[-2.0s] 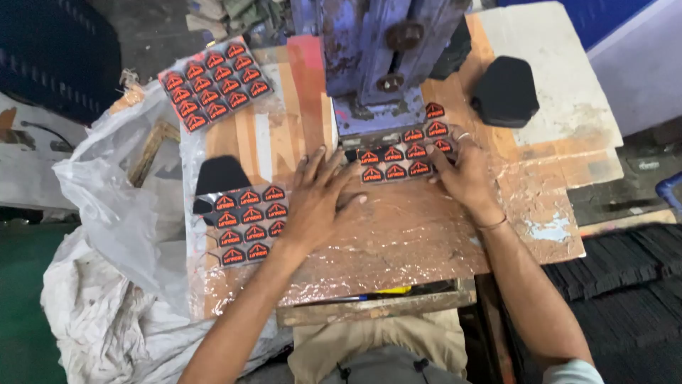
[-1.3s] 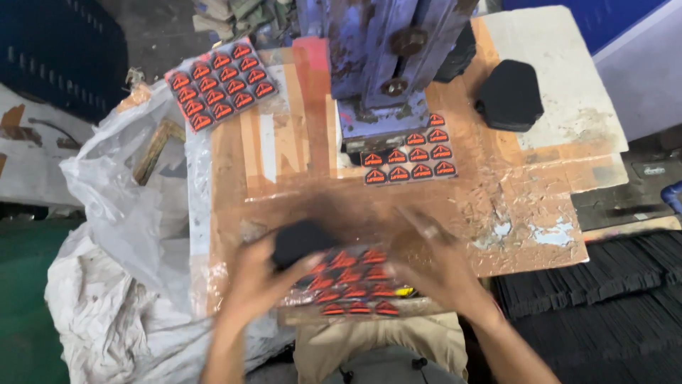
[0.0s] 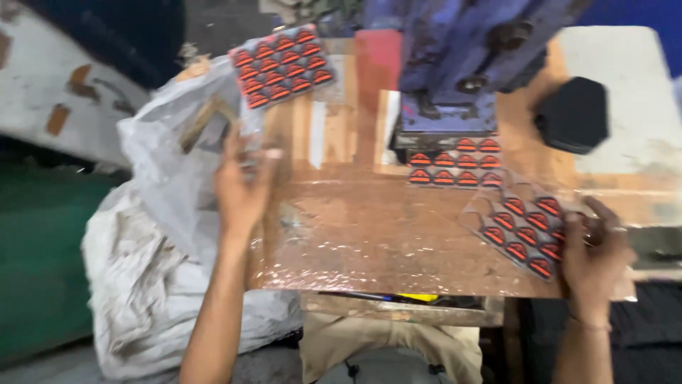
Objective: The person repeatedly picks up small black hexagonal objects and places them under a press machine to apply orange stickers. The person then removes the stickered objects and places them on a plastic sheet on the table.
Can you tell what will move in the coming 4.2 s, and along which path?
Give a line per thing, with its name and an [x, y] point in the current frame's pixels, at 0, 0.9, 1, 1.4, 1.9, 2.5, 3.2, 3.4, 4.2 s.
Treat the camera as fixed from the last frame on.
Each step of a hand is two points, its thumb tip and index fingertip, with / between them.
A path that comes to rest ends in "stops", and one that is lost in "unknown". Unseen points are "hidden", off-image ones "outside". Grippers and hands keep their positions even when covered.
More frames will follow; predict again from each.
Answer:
clear sheet of orange logo stickers, partly used: [517, 227] [598, 241] [598, 241] [598, 241] [598, 241] [632, 272] [447, 163] stops
clear sheet of orange logo stickers, fuller: [454, 163] [365, 230] [341, 220] [290, 198] stops
black hexagonal fabric piece: [421, 154] [328, 191] [299, 187] [251, 176] stops
black hexagonal fabric piece: [573, 113] [590, 118] [557, 127] [432, 161] stops
left hand: [274, 156]/[244, 124] [332, 209]/[327, 193] [304, 205]/[299, 190] [382, 185]/[361, 136] [408, 195]/[408, 159] [405, 198]/[406, 163] [399, 191]/[405, 161] stops
right hand: [576, 218]/[586, 209] [589, 148]/[599, 137] [585, 178]/[587, 172] [424, 222]/[440, 172] [433, 205]/[446, 165] [668, 278]/[671, 281] [472, 163]/[478, 142] [471, 165]/[479, 138] [473, 171]/[480, 138]

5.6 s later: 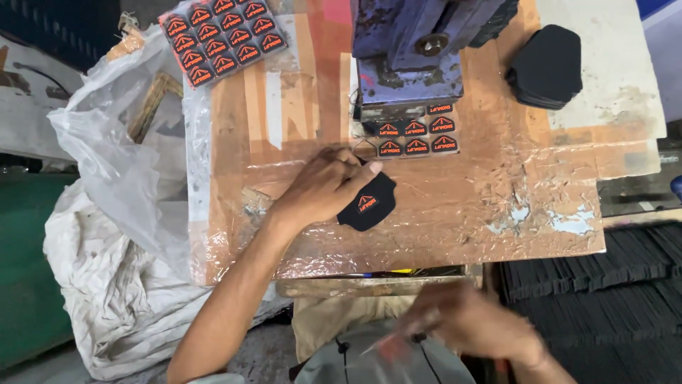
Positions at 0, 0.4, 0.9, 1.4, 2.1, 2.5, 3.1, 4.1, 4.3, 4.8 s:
clear sheet of orange logo stickers, partly used: [410, 132] [410, 132] [410, 132] [377, 146] [250, 185] stops
clear sheet of orange logo stickers, fuller: [389, 347] [498, 181] [520, 189] [565, 198] [565, 198] [565, 198] [565, 198] [437, 112] stops
black hexagonal fabric piece: [365, 201] [269, 166] hidden hidden hidden hidden hidden hidden hidden hidden
black hexagonal fabric piece: [384, 127] [384, 127] [384, 127] [337, 112] [226, 156] [233, 149] stops
black hexagonal fabric piece: [548, 65] [548, 65] [548, 65] [549, 64] [401, 173] [396, 121] stops
left hand: [374, 170]/[353, 192] [302, 206]/[307, 173] [360, 131]/[318, 81] [348, 149]/[334, 92] [240, 175]/[197, 126] [383, 161]/[377, 118] [382, 164]/[378, 126] [378, 165]/[373, 128] [378, 165]/[374, 127] [380, 162]/[378, 123]
right hand: [422, 332]/[411, 326] [532, 183]/[549, 165] [551, 181]/[564, 163] [548, 110]/[563, 79] [406, 259]/[419, 202] [406, 174]/[417, 119] [415, 180]/[426, 132] [466, 112]/[464, 103] stops

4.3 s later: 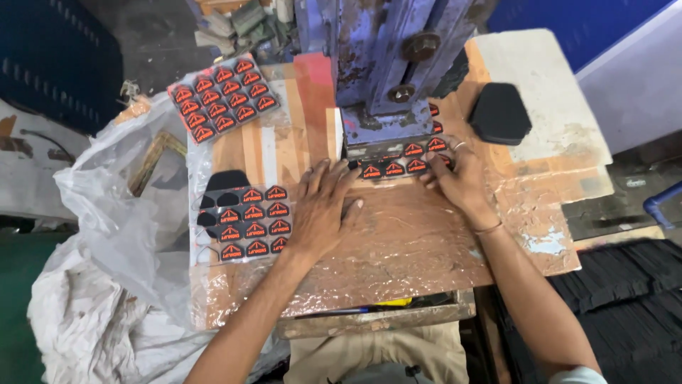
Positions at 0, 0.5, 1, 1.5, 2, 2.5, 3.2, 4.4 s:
clear sheet of orange logo stickers, partly used: [245, 224] [245, 224] [245, 224] [264, 268] [368, 234] [459, 250] [496, 206] [510, 217]
black hexagonal fabric piece: [225, 197] [225, 197] [225, 197] [221, 257] [342, 225] [341, 207] hidden hidden
black hexagonal fabric piece: [373, 167] [373, 167] [373, 167] [373, 167] [373, 167] [373, 167] [368, 149] [190, 213]
black hexagonal fabric piece: [501, 112] [501, 112] [501, 112] [501, 112] [501, 112] [501, 112] [501, 112] [375, 175]
left hand: [359, 201]/[353, 168] [360, 198]/[356, 164] [345, 205]/[327, 164] [240, 279]/[223, 263] [348, 196]/[341, 214] [385, 242]/[381, 219] [366, 158]/[348, 142] [315, 200]/[290, 163]
right hand: [430, 151]/[429, 141] [429, 152]/[430, 140] [438, 167]/[441, 148] [412, 268]/[422, 215] [382, 207]/[371, 195] [497, 230]/[491, 226] [539, 197]/[544, 186] [383, 242]/[390, 192]

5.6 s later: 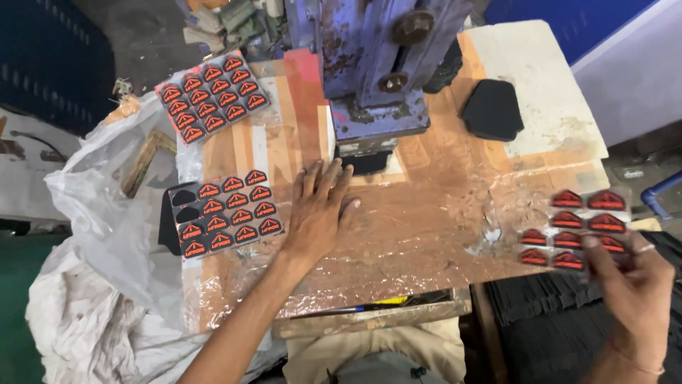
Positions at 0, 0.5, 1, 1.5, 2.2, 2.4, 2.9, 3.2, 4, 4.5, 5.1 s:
clear sheet of orange logo stickers, partly used: [559, 229] [384, 165] [381, 162] [379, 158] [381, 160] [381, 160] [381, 160] [381, 160] [381, 160] [371, 172] [209, 228]
clear sheet of orange logo stickers, fuller: [226, 215] [226, 215] [226, 215] [226, 215] [209, 229] [235, 259] [356, 225] [385, 374] [489, 207] [512, 218] [512, 218]
black hexagonal fabric piece: [181, 219] [181, 219] [181, 219] [181, 219] [165, 231] [196, 269] [337, 221] [346, 222] [174, 218] hidden hidden
black hexagonal fabric piece: [364, 162] [364, 162] [364, 162] [364, 162] [364, 162] [364, 162] [364, 162] [364, 162] [364, 162] [340, 165] [179, 230]
black hexagonal fabric piece: [492, 109] [492, 109] [492, 109] [492, 109] [492, 109] [492, 109] [492, 109] [492, 109] [492, 109] [490, 117] [378, 216]
left hand: [357, 205]/[347, 169] [360, 206]/[349, 169] [354, 204]/[345, 169] [353, 203]/[344, 169] [192, 245]/[172, 240] [222, 281]/[197, 266] [337, 204]/[331, 187] [353, 197]/[328, 231] [315, 173]/[279, 131] [352, 167]/[334, 121] [201, 240]/[143, 208]
right hand: [594, 242]/[598, 242] [417, 166]/[417, 133] [410, 158]/[420, 133] [409, 157]/[414, 133] [445, 223]/[441, 207] [399, 255]/[398, 220] [387, 223]/[376, 201] [419, 358]/[395, 349] [521, 206]/[532, 198] [493, 154]/[511, 119] [389, 288]/[396, 241]

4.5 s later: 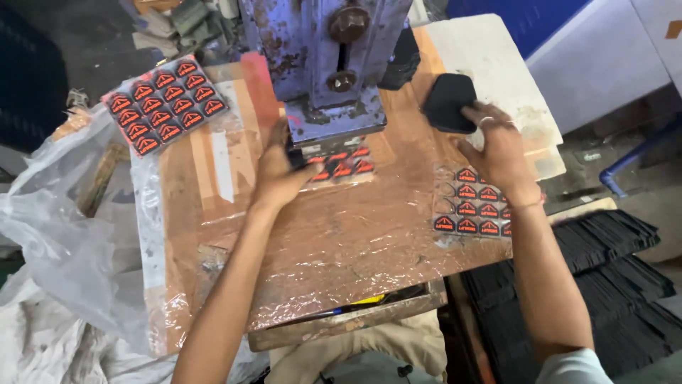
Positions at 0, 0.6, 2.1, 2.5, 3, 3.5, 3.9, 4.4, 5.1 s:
clear sheet of orange logo stickers, partly used: [336, 164] [173, 234] [176, 227] [176, 227] [176, 227] [176, 227] [176, 227] [186, 221] [326, 224]
clear sheet of orange logo stickers, fuller: [474, 203] [474, 203] [503, 202] [369, 138] [381, 123] [379, 122] [378, 123] stops
black hexagonal fabric piece: [304, 160] [141, 239] [146, 235] [146, 235] [146, 235] [146, 235] [146, 235] [159, 217] [313, 203]
black hexagonal fabric piece: [451, 102] [347, 208] [323, 154] stops
left hand: [320, 161]/[297, 116] [168, 247]/[102, 219] [328, 200]/[318, 165] [327, 197]/[317, 161] [327, 193]/[316, 160] [326, 193]/[317, 160] [326, 193]/[316, 159] [199, 214]/[163, 210] [284, 203]/[260, 165]
right hand: [458, 139]/[472, 103] [365, 279]/[369, 232] [524, 209]/[532, 191] [398, 139]/[397, 115] [391, 123]/[391, 108] [389, 122]/[386, 110] [388, 124]/[387, 109] [420, 169]/[422, 140] [362, 210]/[349, 195]

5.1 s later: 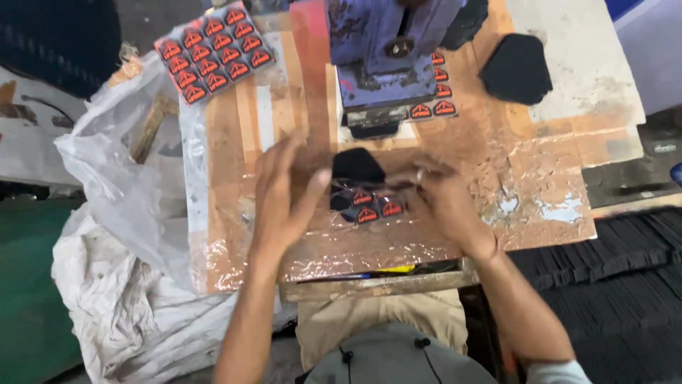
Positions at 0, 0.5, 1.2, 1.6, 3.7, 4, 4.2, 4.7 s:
clear sheet of orange logo stickers, partly used: [368, 203] [424, 303] [495, 172] [476, 179] hidden [485, 167] [495, 177] [526, 193]
black hexagonal fabric piece: [357, 179] [358, 197] [219, 161] [220, 162] [206, 159] [193, 154] [170, 143] hidden
left hand: [329, 176]/[308, 135] [366, 193]/[359, 182] [222, 178]/[222, 173] [214, 180]/[212, 179] [227, 185]/[214, 175] [210, 183]/[206, 176] [198, 163]/[209, 150] [380, 136]/[357, 92]
right hand: [404, 193]/[393, 176] [442, 281]/[430, 276] [522, 170]/[523, 172] [519, 180]/[509, 183] unknown

